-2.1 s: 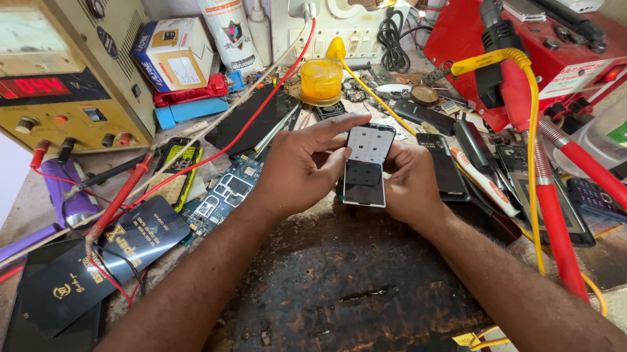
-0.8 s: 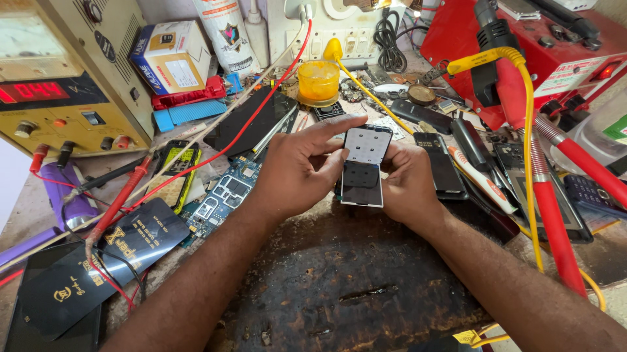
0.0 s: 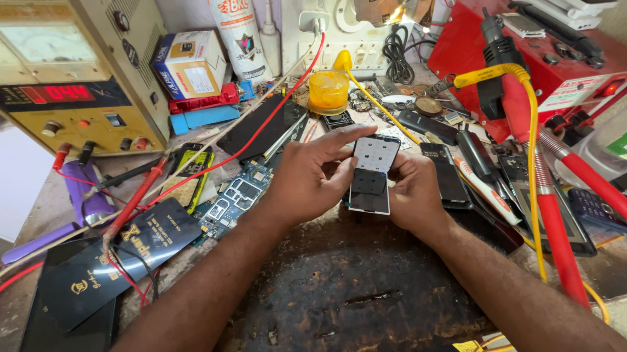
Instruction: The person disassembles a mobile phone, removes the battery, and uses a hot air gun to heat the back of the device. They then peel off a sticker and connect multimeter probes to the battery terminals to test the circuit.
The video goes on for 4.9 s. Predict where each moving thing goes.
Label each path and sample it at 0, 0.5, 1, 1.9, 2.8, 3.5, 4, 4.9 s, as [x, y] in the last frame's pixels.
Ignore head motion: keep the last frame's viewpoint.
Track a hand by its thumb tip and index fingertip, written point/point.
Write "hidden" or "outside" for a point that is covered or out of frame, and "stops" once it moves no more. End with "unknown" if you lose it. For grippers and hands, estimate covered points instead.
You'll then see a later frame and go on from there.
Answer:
opened mobile phone with loose screen: [372, 173] [371, 170] [371, 171] [369, 170] [374, 162] [434, 121] [398, 149] [426, 139]
red charging cable: [233, 157] [233, 157] [220, 166] [279, 84] [360, 101] [283, 170] [340, 177] [310, 125]
left hand: [351, 162]/[372, 125] [350, 167]/[358, 116] [197, 190]/[193, 174] [254, 95]/[256, 87] [363, 102]/[363, 107] [205, 198]/[207, 187] [317, 125]/[313, 121] [204, 146]/[231, 115]
right hand: [360, 178]/[357, 164] [359, 179]/[357, 167] [361, 180]/[361, 165] [358, 180]/[358, 164] [363, 172]/[364, 163] [422, 127]/[431, 119] [387, 155]/[390, 149] [415, 141]/[418, 140]

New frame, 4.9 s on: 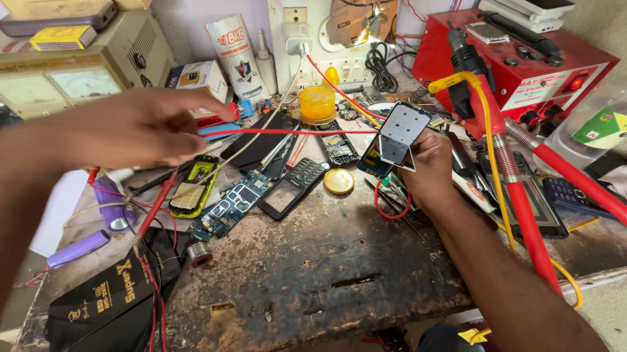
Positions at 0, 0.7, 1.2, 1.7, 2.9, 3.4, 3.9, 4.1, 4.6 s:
opened mobile phone with loose screen: [394, 139] [374, 163] [386, 143] [380, 149] [352, 182] stops
red charging cable: [289, 131] [259, 189] [203, 150] [198, 171] [179, 82] [181, 84] [181, 86] [182, 86] [185, 91]
left hand: [197, 149]/[221, 125] outside [158, 2]/outside [254, 2]/outside [345, 121]/[334, 106] [344, 120]/[346, 97] [349, 120]/[345, 101] stops
right hand: [385, 142]/[387, 141] [360, 172]/[360, 153] [370, 150]/[374, 143] [367, 158]/[372, 145] [347, 189]/[343, 176] [341, 191]/[339, 174] stops

